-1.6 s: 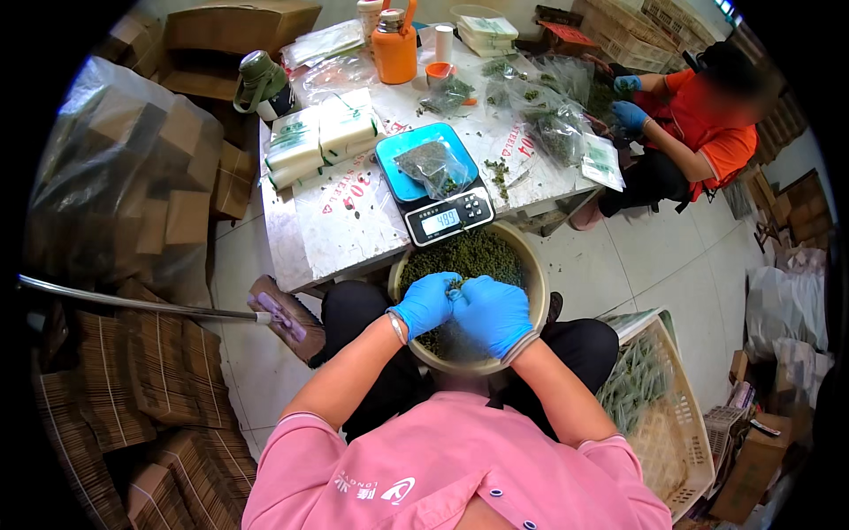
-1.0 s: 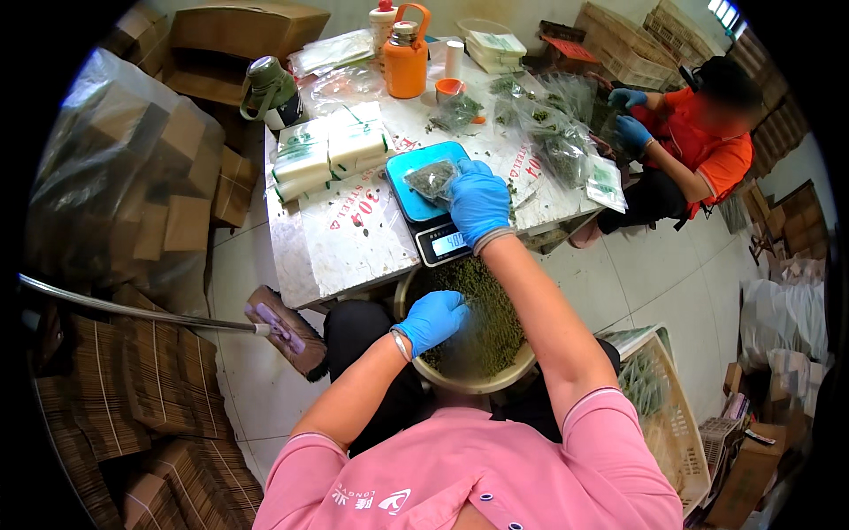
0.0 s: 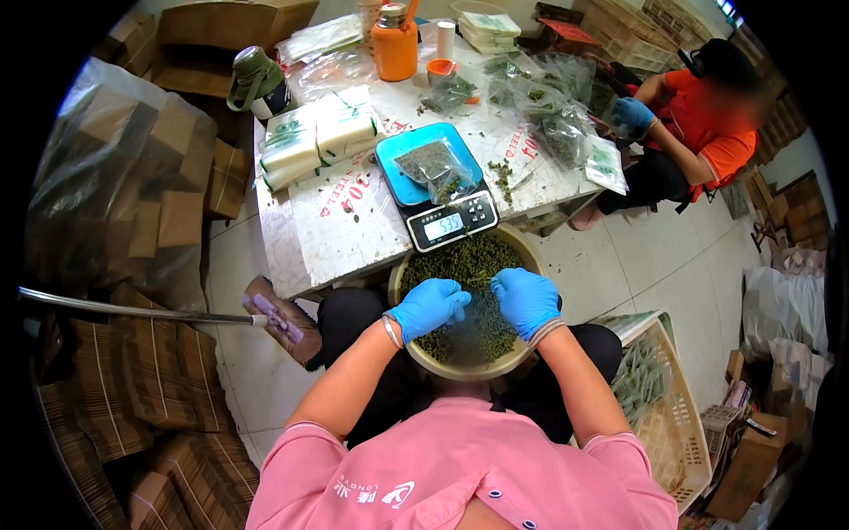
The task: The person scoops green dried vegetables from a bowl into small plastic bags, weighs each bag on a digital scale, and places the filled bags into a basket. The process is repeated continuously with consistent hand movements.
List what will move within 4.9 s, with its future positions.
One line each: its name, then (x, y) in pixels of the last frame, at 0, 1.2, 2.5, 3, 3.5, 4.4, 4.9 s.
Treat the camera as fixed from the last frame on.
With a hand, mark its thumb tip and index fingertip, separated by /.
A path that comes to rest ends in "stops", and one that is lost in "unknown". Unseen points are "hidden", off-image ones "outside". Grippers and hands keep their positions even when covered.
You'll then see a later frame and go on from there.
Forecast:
small clear bag of green vegetables: (434, 168) (504, 285) (497, 295) (519, 274) (508, 260) (493, 276) (693, 386)
small clear bag of green vegetables: hidden hidden hidden hidden hidden (494, 128) (445, 169)
left hand: (464, 301)/(461, 307) (520, 310)/(513, 266) (504, 302)/(507, 270) (528, 288)/(523, 270) (532, 101)/(535, 69) (493, 121)/(490, 120) (391, 150)/(394, 121)
right hand: (493, 291)/(497, 288) (508, 331)/(509, 306) (504, 314)/(498, 303) (531, 271)/(531, 251) (538, 242)/(528, 246) (510, 258)/(502, 262) (707, 387)/(701, 383)

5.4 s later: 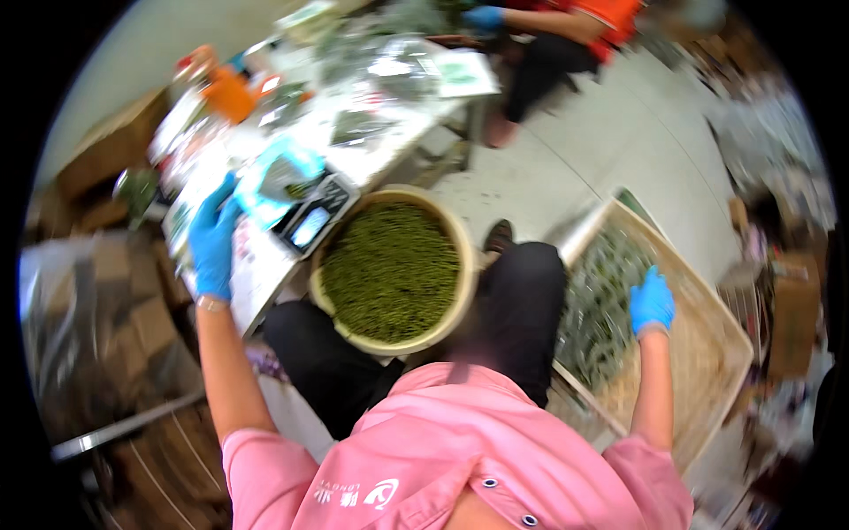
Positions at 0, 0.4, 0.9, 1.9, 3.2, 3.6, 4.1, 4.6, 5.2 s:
small clear bag of green vegetables: (285, 179) (296, 182) (301, 179) (300, 176) (424, 229) (632, 202) (623, 302) hidden hidden
small clear bag of green vegetables: (358, 127) (358, 127) (358, 127) (358, 127) (358, 127) (326, 131) (270, 193) (270, 193) (292, 186)
left hand: (234, 200)/(230, 181) (284, 197)/(278, 158) (290, 200)/(288, 155) (396, 299)/(404, 304) (412, 261)/(417, 231) (332, 127)/(331, 125) (227, 204)/(223, 183) (244, 212)/(236, 182) (276, 209)/(268, 165)
right hand: (637, 280)/(646, 273) (429, 310)/(431, 311) (330, 213)/(314, 194) (393, 295)/(405, 292) (403, 200)/(403, 196) (662, 198)/(658, 206) (634, 287)/(637, 290) (435, 295)/(436, 292) (365, 267)/(340, 238)

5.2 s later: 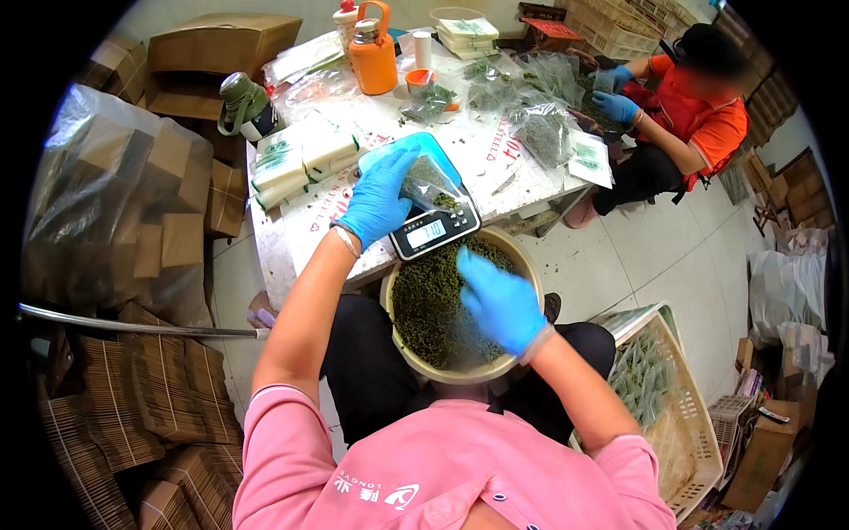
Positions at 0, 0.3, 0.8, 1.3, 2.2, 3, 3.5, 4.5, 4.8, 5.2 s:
small clear bag of green vegetables: (430, 184) (441, 189) (428, 182) (428, 182) (482, 272) (491, 268) (545, 254) hidden hidden hidden
small clear bag of green vegetables: (431, 102) (431, 102) (431, 102) (431, 102) (431, 102) (430, 98) (410, 176) (415, 170) (432, 175) (425, 182)
left hand: (403, 195)/(419, 153) (428, 198)/(446, 170) (464, 328)/(480, 309) (457, 320)/(453, 316) (490, 304)/(490, 288) (412, 108)/(420, 106) (410, 164)/(413, 149) (363, 173)/(377, 139) (415, 175)/(430, 147) (403, 197)/(418, 149)
right hand: (469, 292)/(463, 257) (453, 212)/(449, 205) (479, 347)/(482, 346) (486, 299)/(496, 302) (503, 259)/(501, 228) (520, 247)/(513, 262) (584, 265)/(575, 264) (548, 326)/(548, 323) (480, 352)/(480, 352) (461, 293)/(467, 258)

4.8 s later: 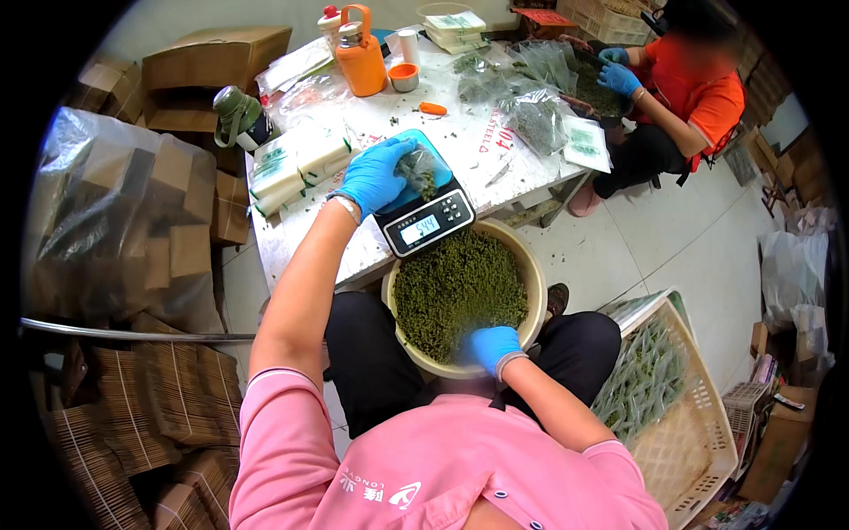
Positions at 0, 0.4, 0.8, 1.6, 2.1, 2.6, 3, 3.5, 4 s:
small clear bag of green vegetables: (418, 172) (410, 180) (428, 177) (424, 176) (408, 195) (483, 271) (503, 255) (515, 232) (512, 233)
left hand: (402, 174)/(414, 145) (390, 197)/(400, 148) (411, 195)/(432, 169) (413, 196)/(432, 171) (416, 226)/(375, 158) (500, 294)/(496, 256) (521, 279)/(514, 228) (527, 251)/(533, 234) (540, 157)/(528, 117)
right hand: (483, 345)/(483, 346) (455, 287)/(458, 252) (433, 268)/(447, 267) (453, 289)/(461, 282) (426, 179)/(428, 173) (489, 309)/(482, 292) (510, 294)/(510, 274) (532, 236)/(533, 222) (545, 219)/(527, 221)

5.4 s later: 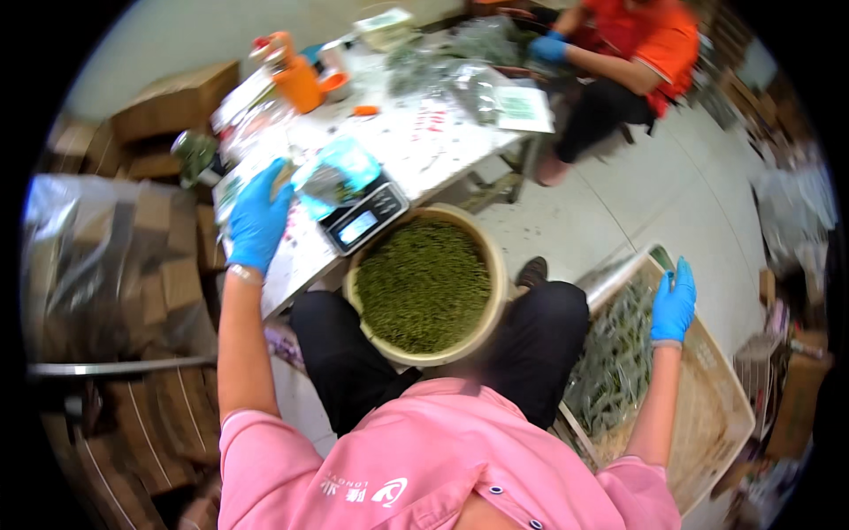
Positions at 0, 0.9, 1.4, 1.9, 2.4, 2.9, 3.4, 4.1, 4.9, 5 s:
small clear bag of green vegetables: (328, 184) (353, 181) (335, 184) (335, 184) (339, 173) (343, 184) (343, 184) (358, 233) (422, 234) (432, 236)
left hand: (288, 187)/(281, 163) (343, 203)/(346, 163) (340, 240)/(344, 208) (414, 311)/(418, 289) (343, 194)/(352, 176) (404, 298)/(408, 282) (417, 311)/(418, 292) (356, 258)/(330, 213) (434, 255)/(424, 213) (448, 245)/(447, 211)
right hand: (670, 271)/(680, 259) (370, 220)/(360, 200) (450, 319)/(455, 314) (421, 293)/(428, 291) (365, 191)/(371, 190) (452, 288)/(459, 287) (400, 258)/(414, 259) (356, 217)/(354, 213) (434, 239)/(427, 223) (434, 235)/(432, 224)

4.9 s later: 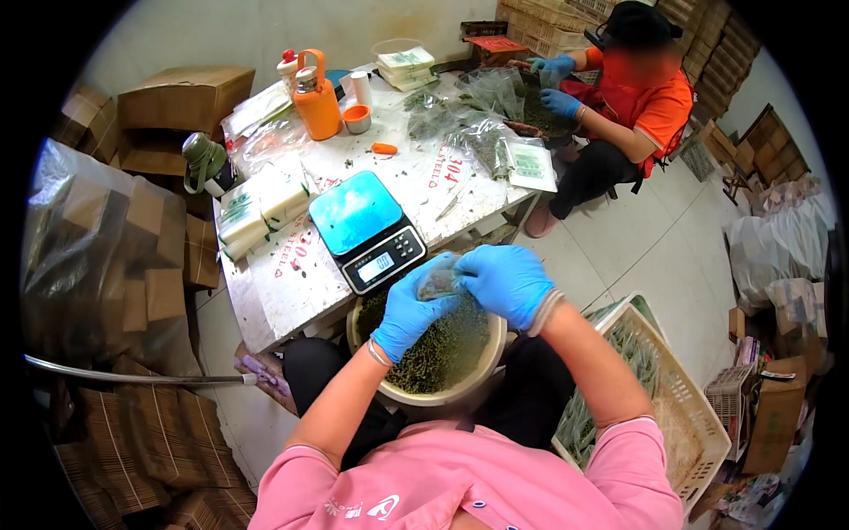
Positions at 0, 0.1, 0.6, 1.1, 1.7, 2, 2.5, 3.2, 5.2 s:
small clear bag of green vegetables: (442, 278) (451, 281) (446, 280) (452, 260) (653, 394) hidden hidden hidden hidden
small clear bag of green vegetables: (486, 143) (486, 143) (500, 139) (380, 157) (368, 220) (359, 219) (371, 215) (379, 223) (374, 222)
left hand: (459, 301)/(451, 259) (470, 292)/(472, 260) (501, 179)/(492, 141) (380, 143)/(373, 147) (346, 228)/(336, 206) (324, 228)/(311, 206) (353, 221)/(363, 193) (368, 236)/(381, 207) (380, 258)/(364, 206)
right hand: (461, 286)/(455, 270) (461, 282)/(459, 271) (480, 263)/(468, 264) (486, 245)/(469, 248) (668, 384)/(664, 387) (653, 357)/(665, 357) (448, 367)/(448, 355) (409, 285)/(414, 281) (396, 227)/(392, 208)

